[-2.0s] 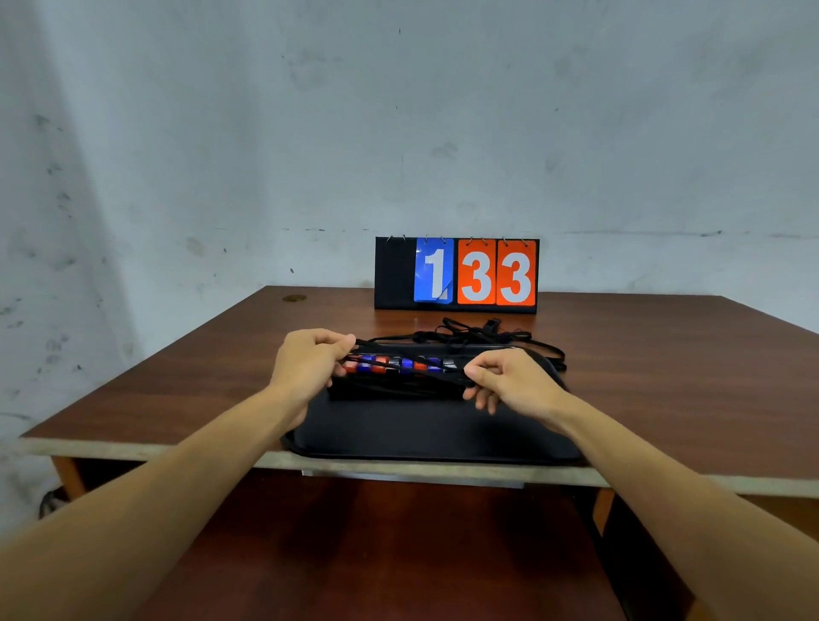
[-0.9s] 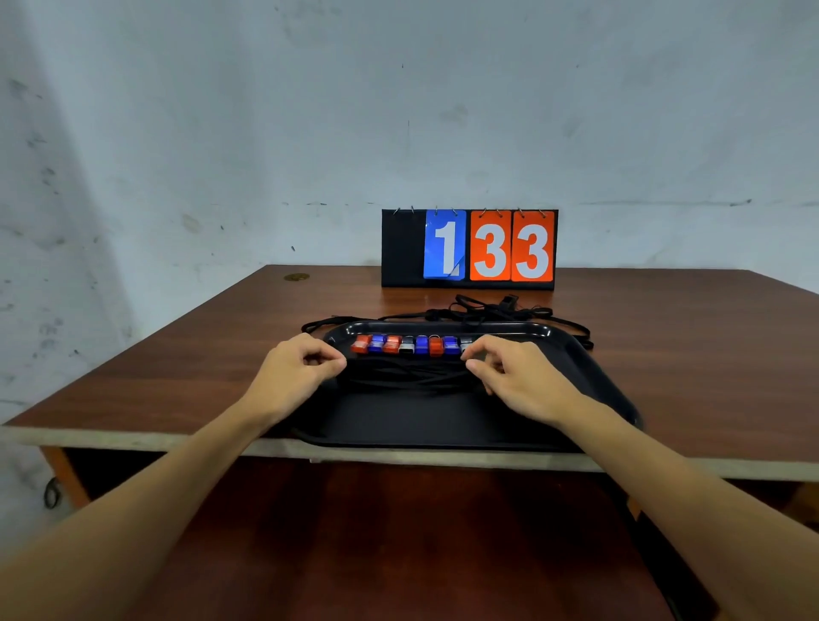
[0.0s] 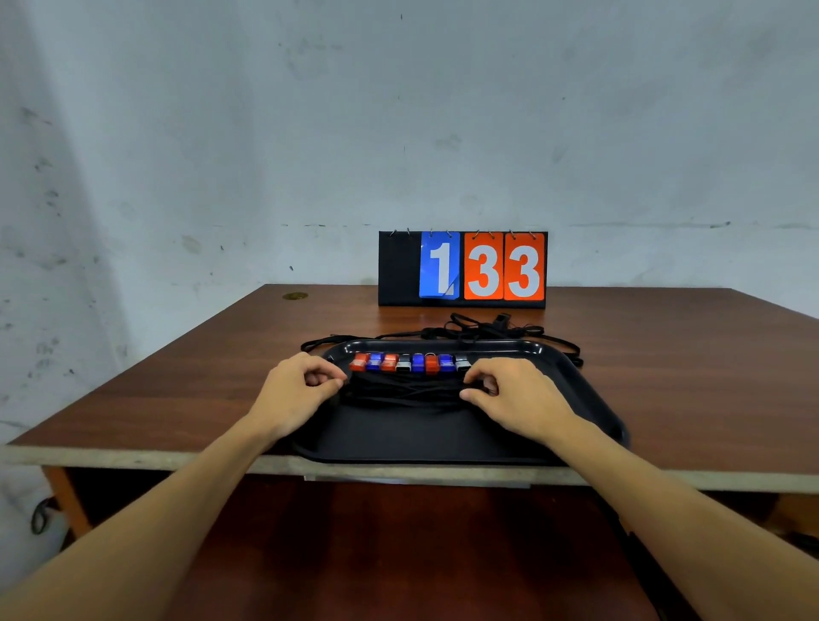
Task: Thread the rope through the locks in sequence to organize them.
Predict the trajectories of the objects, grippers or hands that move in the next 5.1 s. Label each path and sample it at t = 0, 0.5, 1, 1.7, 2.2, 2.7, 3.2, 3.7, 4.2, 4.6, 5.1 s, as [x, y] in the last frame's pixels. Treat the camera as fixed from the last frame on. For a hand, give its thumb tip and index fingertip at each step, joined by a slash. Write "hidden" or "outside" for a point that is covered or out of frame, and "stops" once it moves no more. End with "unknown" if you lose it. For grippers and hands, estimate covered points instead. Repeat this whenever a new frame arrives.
black lanyard cord: [328, 341] [328, 341] [328, 341] [305, 315] [289, 292] [283, 321] [276, 316] [275, 293] [295, 241] [437, 274] [469, 259]
left hand: [338, 383]/[346, 379] [306, 351]/[316, 355] [296, 336]/[306, 348] [294, 338]/[305, 355] [289, 320]/[302, 341] [263, 321]/[281, 340] [263, 317]/[282, 341] [268, 315]/[282, 342] [280, 265]/[294, 298] [472, 309]/[444, 249] [492, 221]/[470, 263]
right hand: [459, 389]/[462, 379] [442, 337]/[445, 338] [353, 317]/[363, 324] [328, 311]/[329, 319] [330, 293]/[322, 293] [332, 322]/[328, 323] [290, 321]/[292, 321] [322, 259]/[318, 270] [391, 228]/[390, 235] [437, 206]/[435, 208] [569, 188]/[576, 238]

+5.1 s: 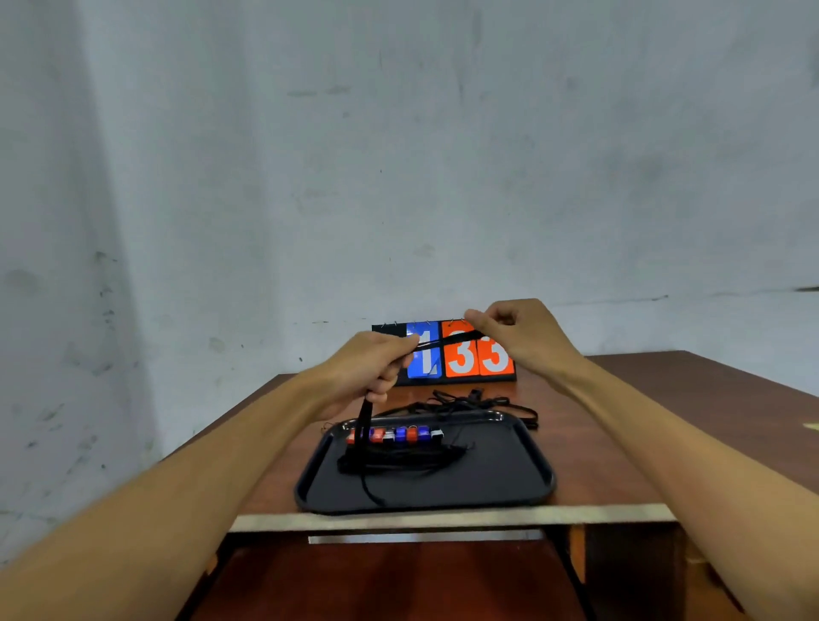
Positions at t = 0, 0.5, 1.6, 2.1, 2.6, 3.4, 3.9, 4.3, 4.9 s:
black lanyard cord: [390, 365] [396, 389] [400, 441] [387, 465] [389, 458] [386, 454] [370, 466] stops
black lanyard cord: hidden hidden hidden [380, 413] [380, 413] [380, 413] [380, 413] [367, 418] [351, 424]
left hand: [418, 335]/[404, 362] [406, 306]/[406, 320] [361, 443]/[367, 443] [349, 470]/[353, 464] [353, 461]/[356, 457] [349, 458]/[350, 448] [293, 444]/[308, 434] [286, 429]/[298, 434] [295, 434]/[303, 439]
right hand: [465, 311]/[479, 338] [393, 356]/[392, 424] [445, 432]/[453, 445] [430, 463]/[426, 458] [430, 457]/[431, 435] [433, 449]/[428, 431] [418, 421]/[420, 412] [335, 471]/[344, 456] [334, 432]/[338, 432]

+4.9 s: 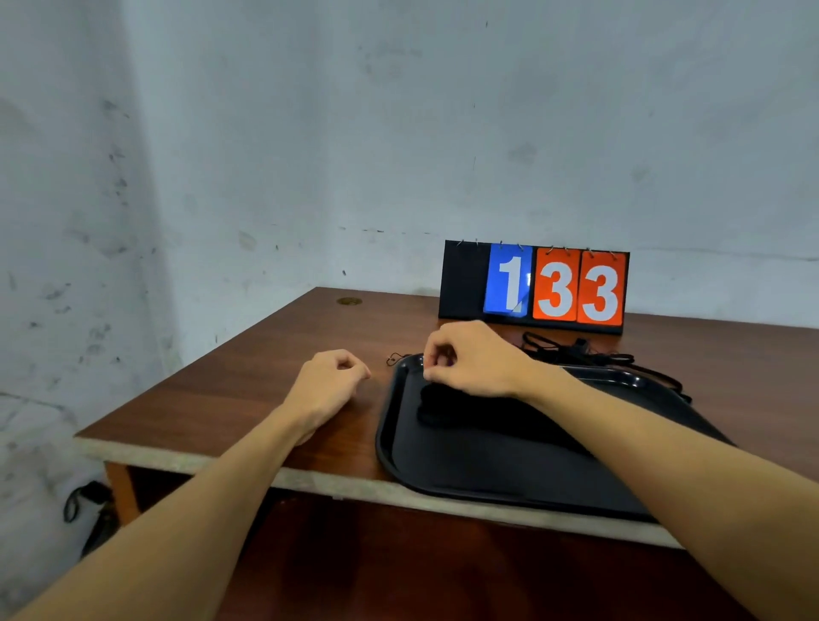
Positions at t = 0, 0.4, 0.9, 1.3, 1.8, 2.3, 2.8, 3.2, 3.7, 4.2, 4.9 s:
black lanyard cord: [422, 360] [405, 362] [406, 342] [420, 304] [446, 326] [537, 308] [511, 332] [485, 400] [489, 410] [485, 405] [492, 407]
left hand: [364, 364]/[374, 372] [358, 362]/[368, 373] [377, 370]/[373, 360] [464, 315]/[436, 277] [508, 283]/[490, 324] [580, 199]/[580, 246] [485, 248]/[495, 278] [435, 376]/[440, 388] [446, 418]/[438, 402] [434, 408]/[436, 403] [393, 369]/[394, 376]
right hand: [422, 370]/[426, 371] [385, 350]/[395, 353] [386, 299]/[386, 303] [444, 232]/[443, 231] [657, 236]/[678, 217] [587, 345]/[571, 345] [570, 367]/[553, 378] [574, 422]/[567, 421] [558, 427]/[554, 424] [557, 419]/[552, 417] [562, 349]/[556, 349]

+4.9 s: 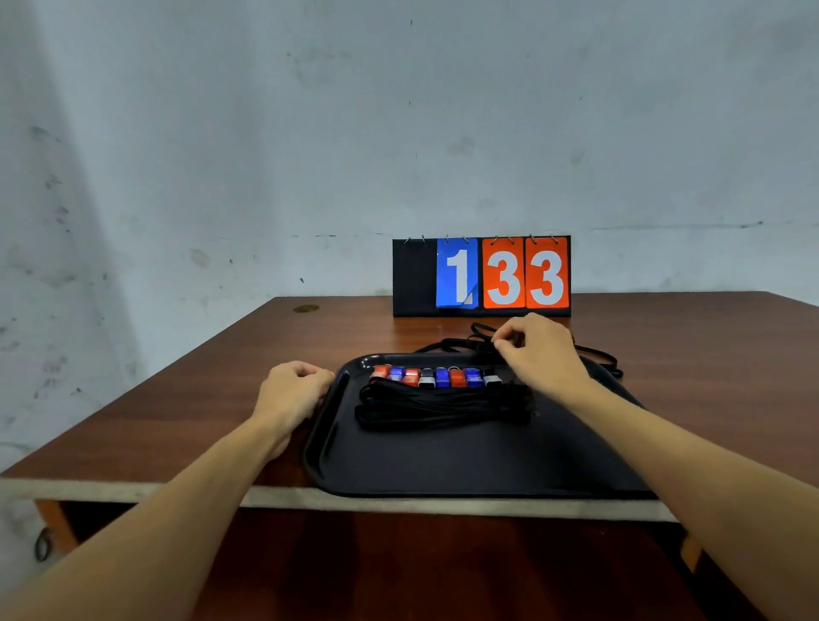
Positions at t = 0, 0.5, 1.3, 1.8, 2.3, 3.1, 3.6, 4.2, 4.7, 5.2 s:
black lanyard cord: [467, 343] [464, 344] [481, 276] [477, 273] [534, 343] [479, 359] [472, 429] [523, 372] [565, 364] [472, 323]
left hand: [331, 374]/[333, 380] [332, 354]/[335, 365] [503, 268]/[475, 225] [483, 224]/[489, 290] [514, 303]/[506, 316] [530, 307]/[523, 329] [420, 208]/[540, 144] [310, 287]/[370, 279] [520, 342]/[528, 355] [503, 334]/[490, 355]
right hand: [494, 338]/[490, 338] [470, 350]/[471, 345] [495, 193]/[493, 185] [570, 154]/[573, 142] [541, 173]/[544, 163] [597, 229]/[586, 222] [541, 220]/[493, 264] [491, 334]/[474, 367] [501, 315]/[519, 326] [527, 305]/[494, 323]

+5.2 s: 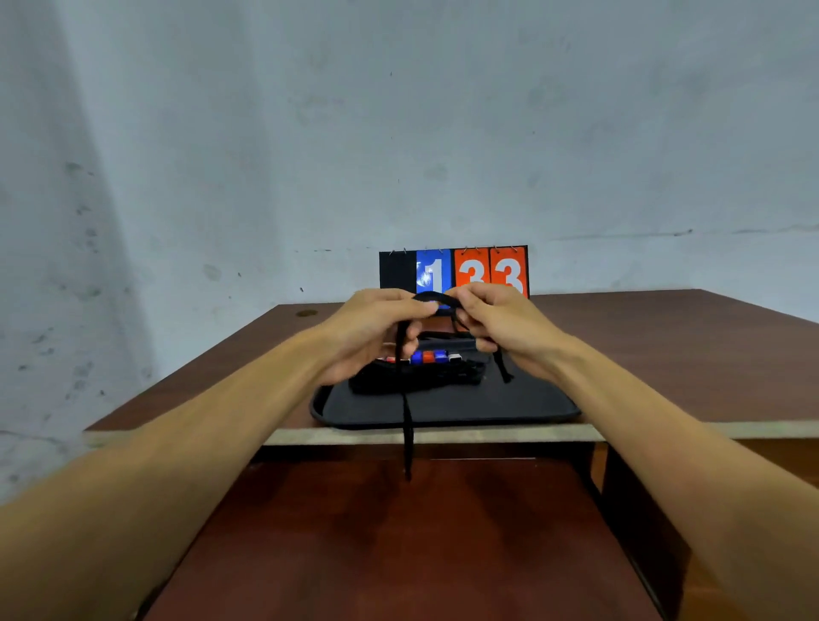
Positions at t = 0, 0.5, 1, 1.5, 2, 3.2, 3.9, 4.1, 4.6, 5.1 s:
black lanyard cord: [422, 302] [398, 349] [418, 328] [427, 333] [408, 368] [409, 373] [409, 373] hidden hidden hidden
black lanyard cord: hidden hidden hidden hidden [433, 330] [433, 330] [407, 341] [394, 323] [421, 278] [413, 278]
left hand: [438, 306]/[429, 318] [403, 254]/[412, 257] [385, 309]/[399, 297] [387, 306]/[402, 322] [360, 365]/[364, 366] [347, 356]/[343, 348] [338, 339]/[338, 347] [329, 337]/[338, 344] [373, 295]/[382, 265] [419, 226]/[419, 246]
right hand: [459, 290]/[439, 304] [401, 334]/[377, 371] [435, 333]/[443, 362] [464, 329]/[465, 344] [456, 359]/[453, 361] [457, 331]/[455, 330] [400, 340]/[399, 340] [400, 319]/[397, 322] [429, 231]/[428, 230] [460, 247]/[460, 249]

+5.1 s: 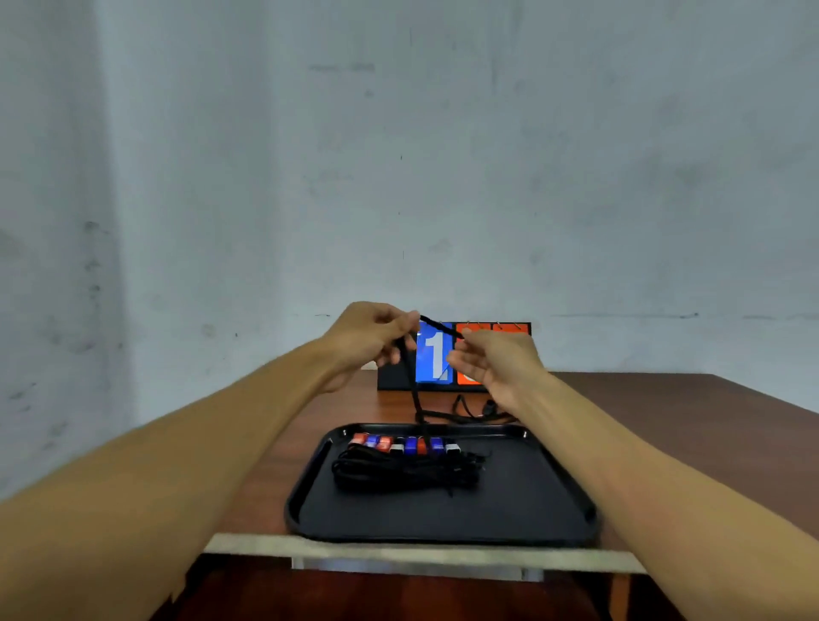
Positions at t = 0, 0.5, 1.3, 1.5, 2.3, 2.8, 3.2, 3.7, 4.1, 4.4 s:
black lanyard cord: [409, 365] [428, 393] [406, 433] [407, 446] [399, 466] [398, 469] [406, 468] stops
black lanyard cord: [473, 415] [473, 415] [473, 415] [473, 415] [473, 415] [473, 415] [473, 415] [473, 415] [428, 416] [424, 405]
left hand: [418, 313]/[417, 333] [433, 319]/[431, 351] [363, 418]/[356, 427] [354, 434]/[357, 438] [348, 479]/[342, 473] [346, 485]/[341, 468] [313, 420]/[312, 433] [326, 406]/[330, 417] stops
right hand: [460, 335]/[460, 337] [442, 328]/[384, 381] [444, 435]/[447, 456] [461, 445]/[459, 456] [449, 484]/[448, 478] [449, 483]/[451, 480] [465, 428]/[467, 424] [451, 402]/[454, 402] [424, 414]/[428, 405] [425, 371]/[426, 372]

